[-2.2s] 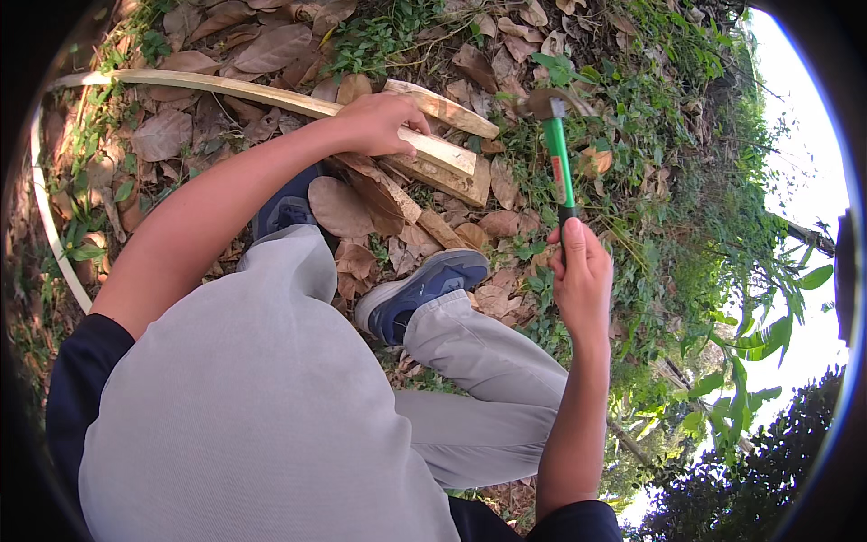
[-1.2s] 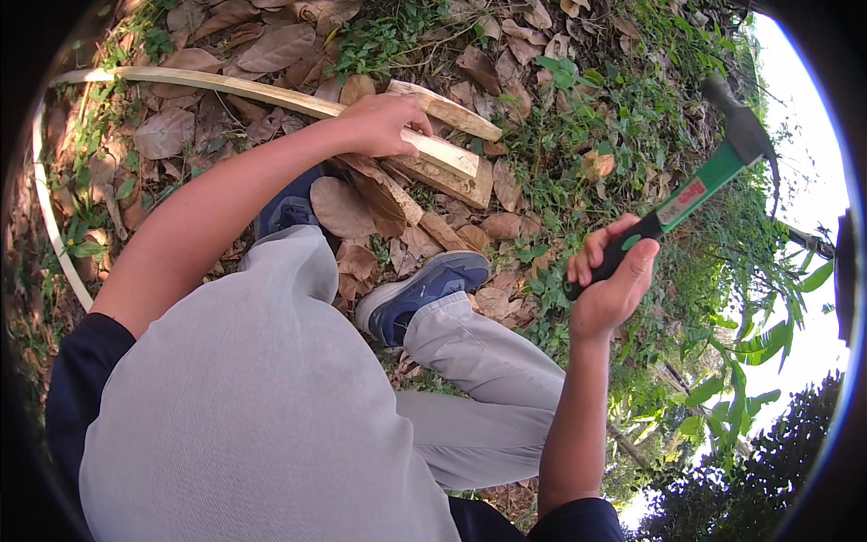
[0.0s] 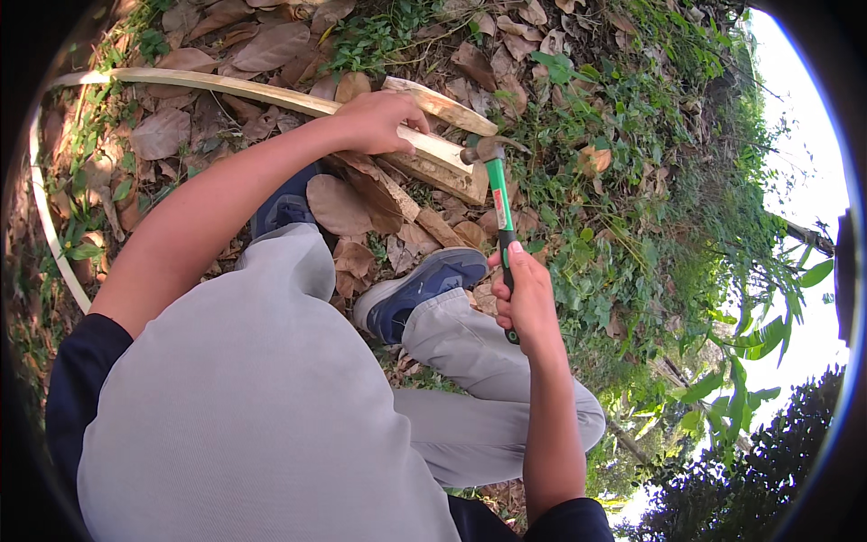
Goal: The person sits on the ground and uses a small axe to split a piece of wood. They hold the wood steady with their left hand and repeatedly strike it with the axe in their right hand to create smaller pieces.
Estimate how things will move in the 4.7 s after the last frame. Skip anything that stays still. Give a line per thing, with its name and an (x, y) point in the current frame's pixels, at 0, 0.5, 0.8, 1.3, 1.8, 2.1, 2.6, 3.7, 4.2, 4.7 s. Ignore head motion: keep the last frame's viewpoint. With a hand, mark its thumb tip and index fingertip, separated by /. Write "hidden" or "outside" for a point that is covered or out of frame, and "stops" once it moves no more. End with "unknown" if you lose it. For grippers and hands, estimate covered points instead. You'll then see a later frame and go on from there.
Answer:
green-handled claw hammer: (503, 214) (483, 210) (551, 192) (478, 212) (671, 198) (482, 207) (626, 180) (523, 191) (589, 204) (668, 155)
right hand: (518, 244)/(497, 265) (496, 237)/(486, 248) (563, 232)/(541, 247) (486, 240)/(483, 256) (631, 226)/(591, 217) (494, 235)/(486, 266) (585, 203)/(560, 223) (533, 224)/(515, 248) (566, 232)/(538, 238) (666, 202)/(618, 214)

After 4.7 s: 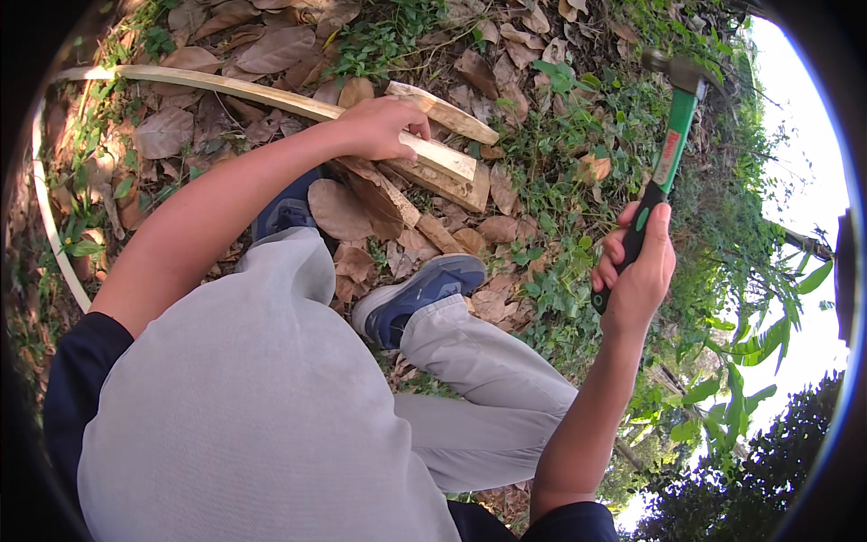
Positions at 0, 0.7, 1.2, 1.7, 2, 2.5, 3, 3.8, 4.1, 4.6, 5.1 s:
green-handled claw hammer: (667, 163) (598, 182) (502, 221) (635, 217) (473, 222) (557, 198) (622, 182) (658, 184) (483, 221) (699, 177) (512, 207)
right hand: (664, 209)/(617, 221) (598, 221)/(567, 236) (506, 246)/(489, 271) (601, 239)/(569, 241) (483, 253)/(467, 278) (540, 237)/(516, 250) (622, 227)/(591, 243) (641, 225)/(607, 227) (496, 244)/(479, 263) (673, 229)/(630, 224) (524, 237)/(499, 257)

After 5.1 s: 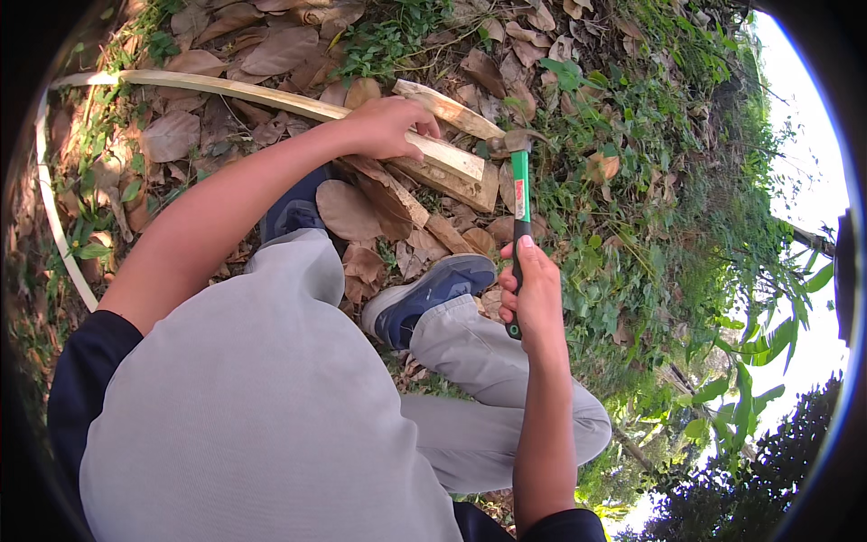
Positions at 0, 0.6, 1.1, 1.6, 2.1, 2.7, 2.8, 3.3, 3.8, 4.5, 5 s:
green-handled claw hammer: (522, 207) (509, 217) (656, 204) (590, 188) (487, 219) (525, 197) (493, 218) (646, 200) (569, 197) (572, 202) (483, 219)
right hand: (533, 237)/(509, 257) (515, 244)/(498, 268) (622, 237)/(591, 245) (590, 224)/(562, 248) (494, 246)/(479, 276) (523, 235)/(505, 254) (498, 242)/(484, 265) (613, 234)/(579, 234) (571, 232)/(547, 243) (575, 238)/(546, 251) (488, 249)/(473, 273)

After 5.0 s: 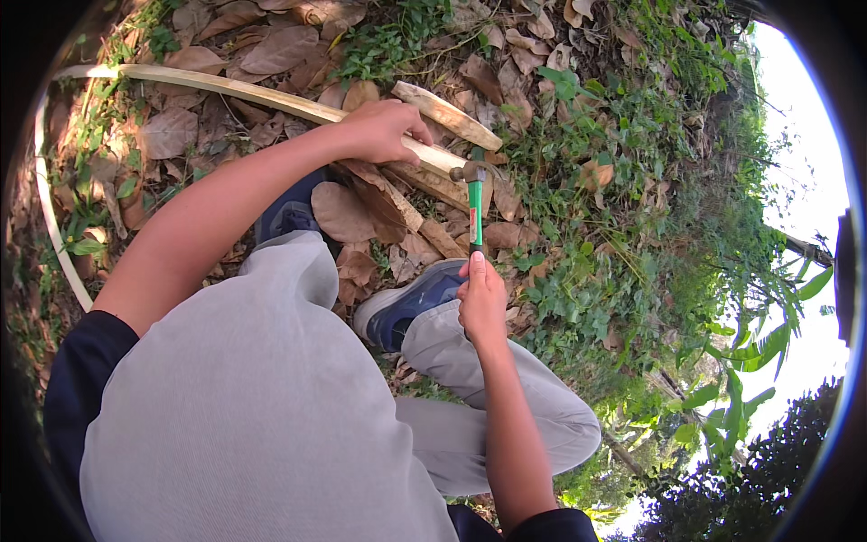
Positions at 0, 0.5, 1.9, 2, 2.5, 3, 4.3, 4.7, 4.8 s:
green-handled claw hammer: (475, 224) (559, 195) (616, 185) (552, 189) (627, 178) (506, 206) (487, 217) stops
right hand: (480, 253)/(465, 277) (547, 236)/(518, 258) (611, 219)/(578, 242) (557, 224)/(535, 253) (619, 222)/(582, 242) (520, 233)/(514, 264) (494, 241)/(486, 266) (501, 236)/(493, 272) (504, 236)/(496, 272)

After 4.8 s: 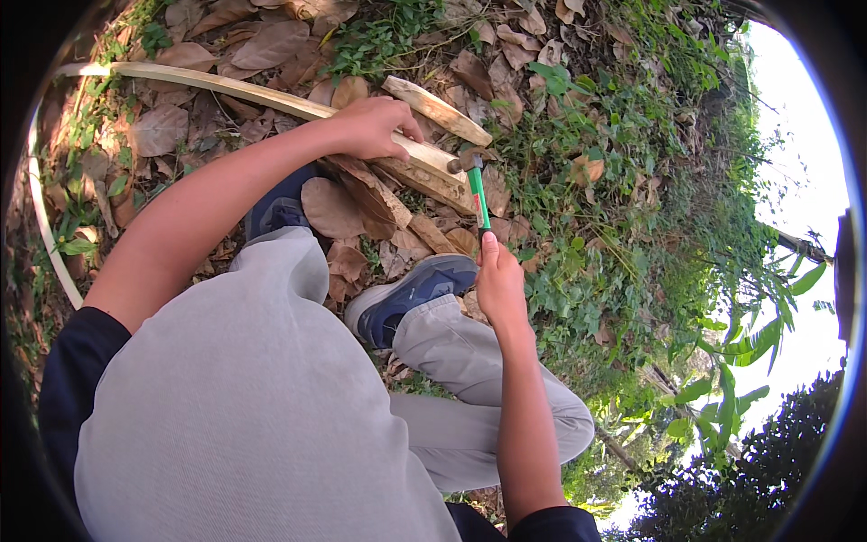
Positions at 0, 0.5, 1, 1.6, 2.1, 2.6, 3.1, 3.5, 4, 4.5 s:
green-handled claw hammer: (481, 207) (494, 205) (490, 199) (591, 187) (504, 209) (475, 204) (462, 218) (613, 228) (618, 276) (639, 277)
long thin wooden strip: (263, 93) (263, 92) (261, 97) (260, 95) (252, 97) (235, 92) (227, 91) (234, 80) (234, 80) (258, 73)
right hand: (494, 230)/(486, 266) (507, 237)/(486, 253) (500, 228)/(487, 261) (574, 226)/(541, 246) (514, 231)/(500, 266) (486, 234)/(475, 258) (470, 236)/(461, 253) (610, 274)/(598, 289) (611, 327)/(622, 302) (620, 312)/(624, 296)

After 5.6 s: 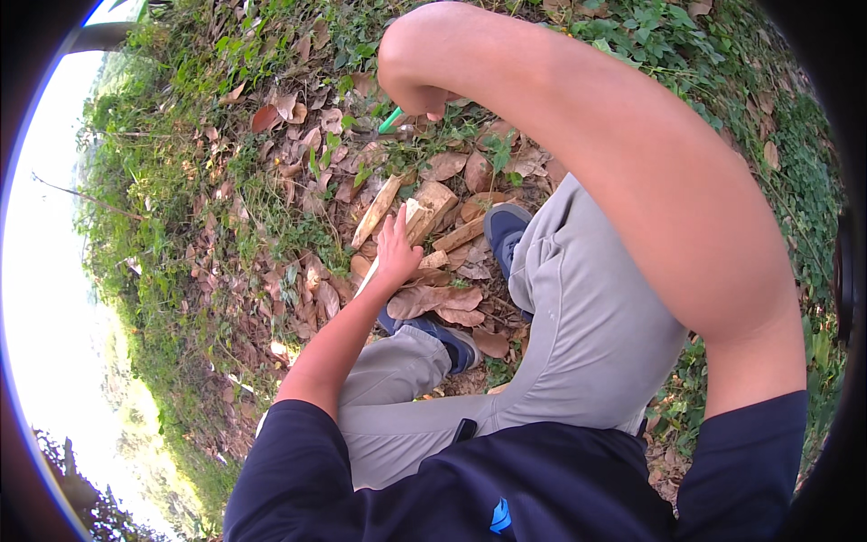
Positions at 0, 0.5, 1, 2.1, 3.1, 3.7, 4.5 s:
green-handled claw hammer: (392, 121) (393, 122) (395, 123) (392, 124) (402, 117) (407, 115) (410, 113)
long thin wooden strip: (367, 279) (397, 223) (394, 232) (344, 308) (347, 300) stops
left hand: (413, 248)/(399, 210) (403, 239)/(387, 219) (396, 251)/(384, 234) (372, 287)/(357, 269) (367, 281)/(359, 269) (370, 275)/(360, 262) (382, 251)/(386, 218)
right hand: (436, 108)/(439, 97) (434, 120)/(445, 99) (430, 122)/(433, 99) (439, 125)/(452, 103) (460, 108)/(487, 97) (466, 106)/(490, 94) (469, 103)/(484, 98)

